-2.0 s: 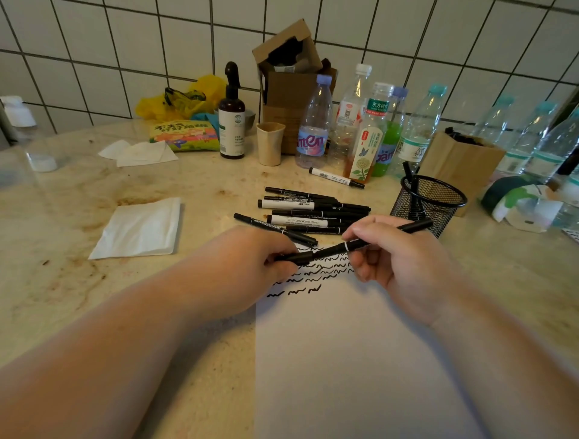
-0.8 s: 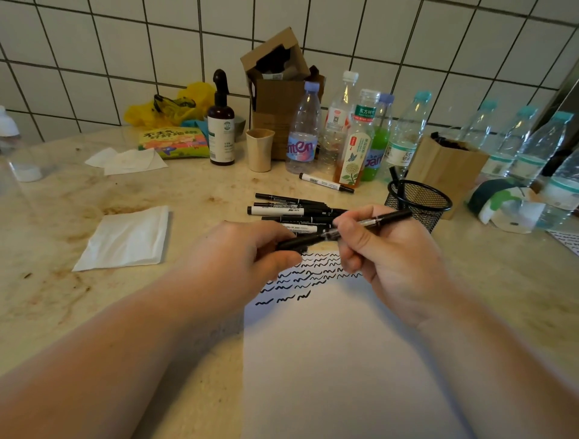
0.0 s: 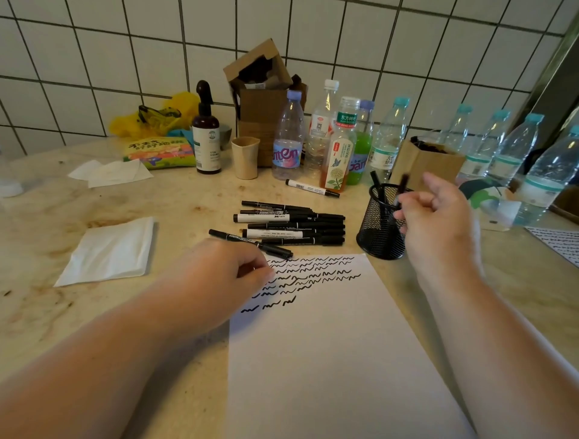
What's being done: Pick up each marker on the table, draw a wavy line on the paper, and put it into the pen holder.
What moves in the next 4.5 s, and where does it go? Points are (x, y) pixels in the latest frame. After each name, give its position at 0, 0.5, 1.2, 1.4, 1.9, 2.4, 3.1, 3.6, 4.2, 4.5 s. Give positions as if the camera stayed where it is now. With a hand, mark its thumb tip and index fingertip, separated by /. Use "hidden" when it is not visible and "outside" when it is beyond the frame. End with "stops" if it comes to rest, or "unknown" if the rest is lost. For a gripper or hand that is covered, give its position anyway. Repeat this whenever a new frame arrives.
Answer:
black twin-tip marker: (251, 243) (251, 243) (286, 265) (311, 244) (321, 252) (348, 252) (343, 264) (359, 249) (333, 249) (315, 250)
left hand: (275, 266)/(268, 279) (274, 266)/(266, 281) (275, 267)/(267, 277) (276, 268)/(269, 274) (284, 266)/(287, 271) (266, 257)/(264, 267) (264, 265)/(260, 274) (263, 266)/(261, 272) (269, 265)/(270, 272) (276, 260)/(281, 258)
right hand: (410, 194)/(424, 171) (277, 276)/(270, 253) (300, 279)/(299, 261) (305, 259)/(305, 258) (313, 232)/(294, 247) (329, 242)/(320, 258) (323, 263)/(319, 274) (341, 243)/(336, 254) (327, 236)/(320, 247) (317, 246)/(311, 247)

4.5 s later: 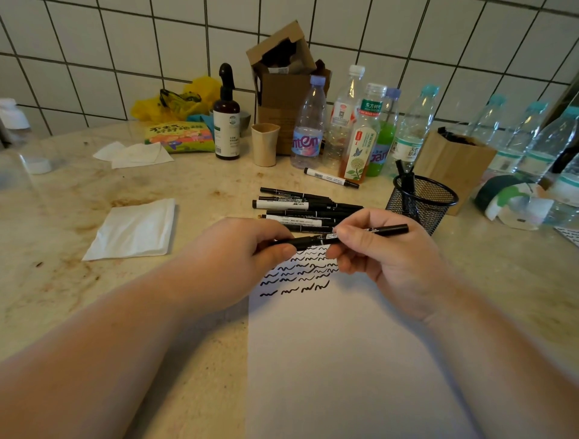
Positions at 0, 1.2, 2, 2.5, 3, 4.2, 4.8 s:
black twin-tip marker: (339, 237) (485, 174) hidden hidden hidden hidden hidden
black twin-tip marker: (322, 227) (322, 227) (322, 227) (331, 234) (328, 246) (394, 236) (376, 251)
left hand: (297, 245)/(302, 245) (292, 244)/(298, 238) (293, 246)/(298, 245) (293, 247)/(302, 247) (293, 249)/(300, 256) (290, 238)/(286, 257) (285, 251)/(288, 251)
right hand: (341, 233)/(335, 234) (485, 168)/(476, 160) (341, 247)/(330, 226) (348, 239)/(343, 226) (339, 253)/(342, 252) (371, 227)/(357, 238) (341, 251)/(351, 264)

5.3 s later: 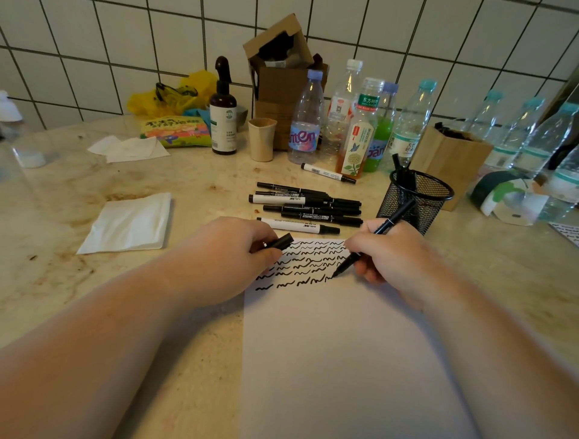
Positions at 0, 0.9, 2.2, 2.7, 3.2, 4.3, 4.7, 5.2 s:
black twin-tip marker: (375, 238) (340, 234) (495, 161) (439, 176) hidden hidden hidden hidden
white marker with black cap: (299, 226) (299, 226) (299, 226) (299, 226) (299, 226) (351, 221) (347, 230) (351, 233)
left hand: (281, 245)/(284, 243) (292, 252)/(301, 245) (298, 249)/(296, 254) (296, 252)/(295, 258) (290, 251)/(291, 257) (305, 256)/(301, 258) (313, 250)/(308, 264) (312, 248)/(303, 264)
right hand: (347, 243)/(353, 254) (330, 232)/(333, 234) (499, 147)/(476, 149) (439, 177)/(425, 179) (326, 245)/(315, 222) (328, 248)/(333, 244) (330, 219)/(322, 235) (330, 225)/(332, 239)

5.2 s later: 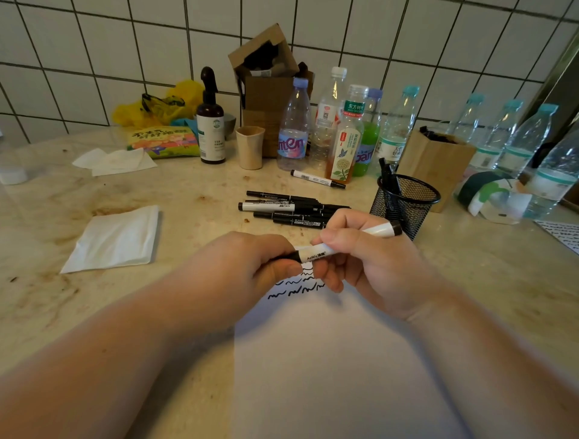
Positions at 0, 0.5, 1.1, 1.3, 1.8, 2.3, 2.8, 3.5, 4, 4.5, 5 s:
white marker with black cap: (337, 245) (393, 229) (364, 251) (364, 250) (375, 246) (346, 236) (326, 244) (330, 253) (465, 156) (426, 183) (405, 189)
left hand: (302, 258)/(293, 274) (262, 218)/(259, 246) (277, 256)/(279, 259) (277, 256)/(278, 259) (276, 256)/(279, 256) (283, 257)/(286, 260) (285, 255)/(286, 263) (287, 265)/(279, 282) (278, 260)/(269, 274) (297, 321)/(286, 271) (295, 331)/(292, 268)
right hand: (318, 234)/(320, 249) (372, 222)/(383, 236) (346, 248)/(345, 260) (347, 247)/(346, 259) (359, 243)/(359, 254) (341, 215)/(328, 235) (329, 236)/(321, 241) (321, 245)/(323, 254) (466, 155)/(466, 148) (421, 179)/(419, 180) (412, 173)/(425, 167)

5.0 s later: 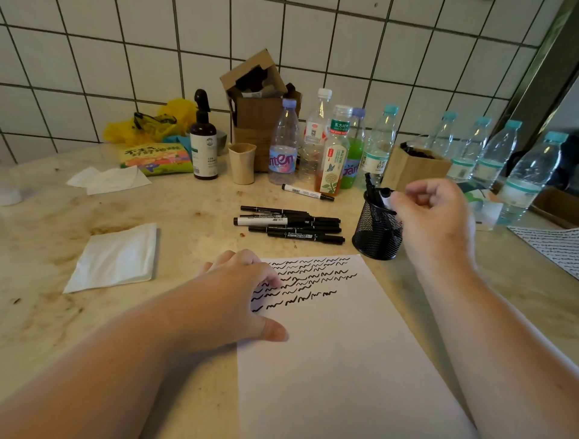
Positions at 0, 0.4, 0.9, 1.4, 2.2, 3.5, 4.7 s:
black twin-tip marker: (305, 235) (303, 235) (336, 219) (339, 261) (377, 254) (371, 246) (335, 258)
left hand: (293, 339)/(288, 280) (293, 336)/(290, 280) (296, 337)/(292, 282) (303, 272)/(299, 286) (279, 272)/(277, 276) (282, 273)/(283, 272) (288, 270)/(284, 288)
right hand: (394, 189)/(405, 184) (331, 240)/(320, 229) (332, 245)/(335, 243) (325, 248)/(299, 262) (355, 260)/(352, 266) (339, 241)/(342, 250) (334, 259)/(323, 257)

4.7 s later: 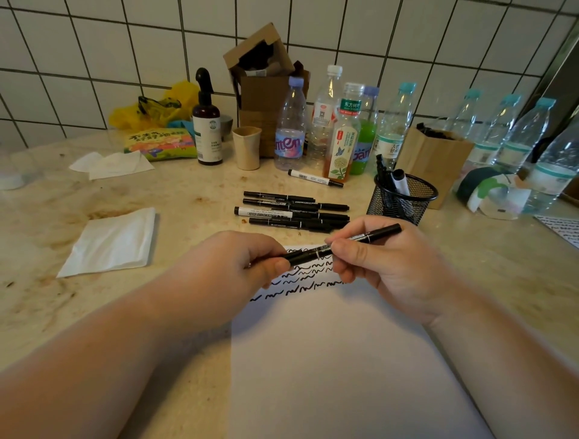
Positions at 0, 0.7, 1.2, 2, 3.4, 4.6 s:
black twin-tip marker: (339, 245) (461, 172) (409, 203) (412, 191) stops
black twin-tip marker: (290, 224) (290, 224) (290, 224) (289, 224) (349, 255) (394, 241)
left hand: (288, 258)/(283, 276) (284, 260)/(282, 273) (284, 263)/(280, 277) (282, 263)/(281, 272) (308, 267)/(306, 289) (277, 265)/(266, 277)
right hand: (338, 246)/(326, 243) (461, 166)/(452, 161) (427, 184)/(430, 171) (308, 227)/(309, 220) (334, 246)/(309, 257) (371, 242)/(365, 255)

